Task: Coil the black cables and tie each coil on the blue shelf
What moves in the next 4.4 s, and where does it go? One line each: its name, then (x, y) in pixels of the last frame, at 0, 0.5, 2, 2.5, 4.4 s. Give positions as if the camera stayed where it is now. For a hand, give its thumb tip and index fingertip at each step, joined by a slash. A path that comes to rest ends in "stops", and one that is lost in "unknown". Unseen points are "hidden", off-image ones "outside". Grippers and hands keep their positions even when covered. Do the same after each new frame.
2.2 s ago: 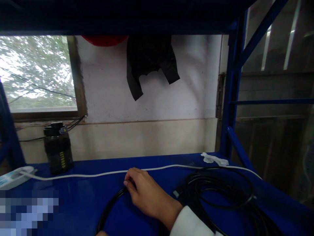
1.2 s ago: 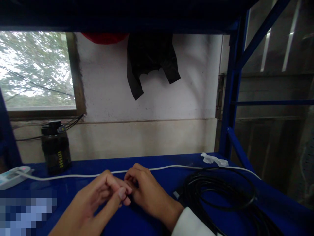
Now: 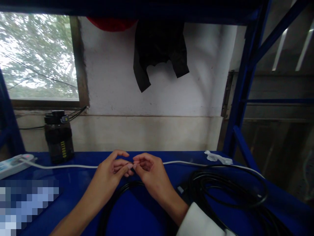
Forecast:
black coiled HDMI cable: (230, 190) (230, 190) (230, 190) (230, 190) (206, 176)
left hand: (134, 163)/(132, 160) (134, 166)/(132, 163) (136, 164)/(135, 163) (119, 153)/(118, 154) (134, 168)/(138, 169)
right hand: (133, 164)/(132, 161) (129, 164)/(133, 167) (132, 164)/(133, 164) (140, 162)/(137, 165) (223, 183)/(207, 167)

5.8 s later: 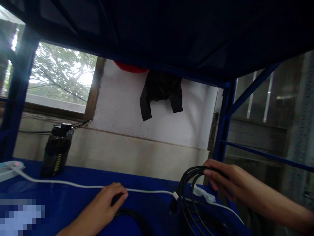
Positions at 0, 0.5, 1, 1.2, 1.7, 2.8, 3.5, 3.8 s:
black coiled HDMI cable: (201, 197) (205, 211) (205, 200) (211, 192) (252, 146) (120, 205) (129, 219) (130, 220)
left hand: (129, 194)/(128, 202) (128, 195)/(128, 203) (128, 195)/(129, 202) (128, 196)/(129, 202) (129, 195)/(130, 197) (126, 209)/(125, 208) (120, 227)/(131, 208) (122, 219)/(131, 202)
right hand: (208, 171)/(211, 177) (208, 191)/(202, 184) (209, 176)/(209, 184) (214, 166)/(210, 175) (234, 107)/(233, 120) (126, 196)/(126, 204) (147, 210)/(145, 210) (183, 205)/(178, 190)

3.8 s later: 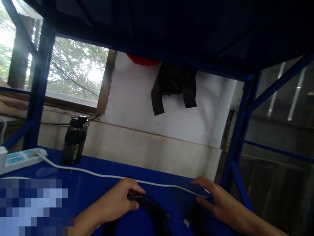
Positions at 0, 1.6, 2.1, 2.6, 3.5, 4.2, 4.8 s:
black coiled HDMI cable: (145, 210) (141, 205) (141, 205) (147, 203) hidden hidden hidden
black coiled HDMI cable: (213, 222) hidden (276, 145) (216, 168) (125, 202) (131, 202) (137, 201)
left hand: (136, 208)/(144, 193) (140, 178)/(138, 184) (140, 187)/(137, 192) (138, 215)/(142, 192) (128, 159)/(137, 179) (143, 181)/(143, 191) (138, 206)/(143, 191)

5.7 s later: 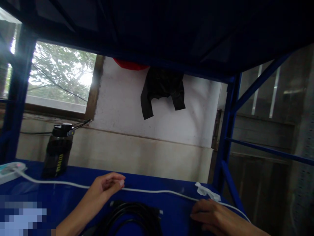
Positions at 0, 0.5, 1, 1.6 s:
black cable: (209, 229) (229, 228) outside (253, 235)
left hand: (126, 180)/(127, 181) outside/(215, 220) outside (216, 232)/(218, 230)

